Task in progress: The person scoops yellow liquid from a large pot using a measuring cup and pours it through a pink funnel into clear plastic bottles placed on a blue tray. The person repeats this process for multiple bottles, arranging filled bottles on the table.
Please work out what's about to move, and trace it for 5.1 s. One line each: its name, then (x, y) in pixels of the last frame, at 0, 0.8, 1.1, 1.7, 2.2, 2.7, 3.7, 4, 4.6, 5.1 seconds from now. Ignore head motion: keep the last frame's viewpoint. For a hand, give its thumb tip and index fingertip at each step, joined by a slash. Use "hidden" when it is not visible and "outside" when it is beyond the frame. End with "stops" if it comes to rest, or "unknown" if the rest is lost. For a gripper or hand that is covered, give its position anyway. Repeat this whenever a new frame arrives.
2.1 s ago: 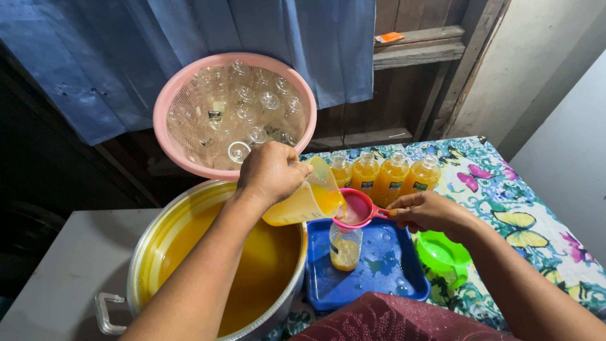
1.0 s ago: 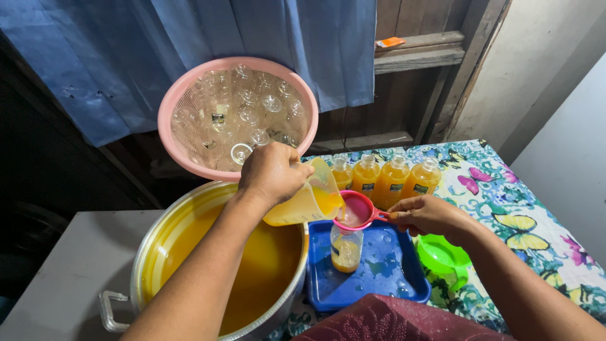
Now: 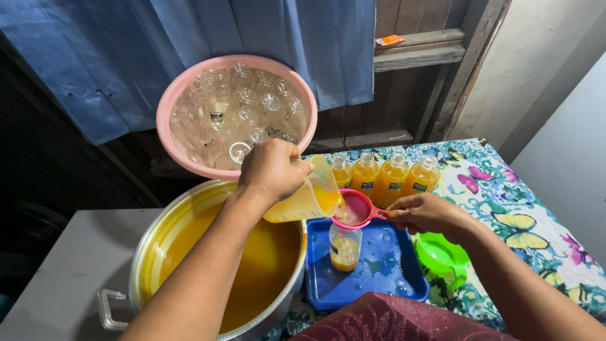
left hand: (312, 168)/(296, 165) (312, 167)/(297, 163) (311, 166)/(297, 163) (312, 166)/(299, 165) (313, 166)/(299, 164) (313, 165)/(301, 162) (315, 165)/(304, 161) (315, 166)/(304, 162) (317, 165)/(306, 164) (319, 166)/(309, 166)

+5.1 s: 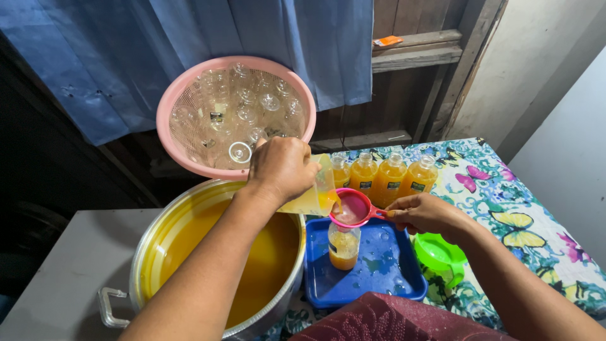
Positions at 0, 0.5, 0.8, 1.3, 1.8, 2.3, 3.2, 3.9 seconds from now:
left hand: (317, 166)/(307, 166) (317, 167)/(308, 167) (318, 167)/(308, 168) (320, 167)/(309, 170) (322, 169)/(312, 171) (325, 171)/(313, 173) (330, 172)/(318, 173) (337, 176)/(327, 176)

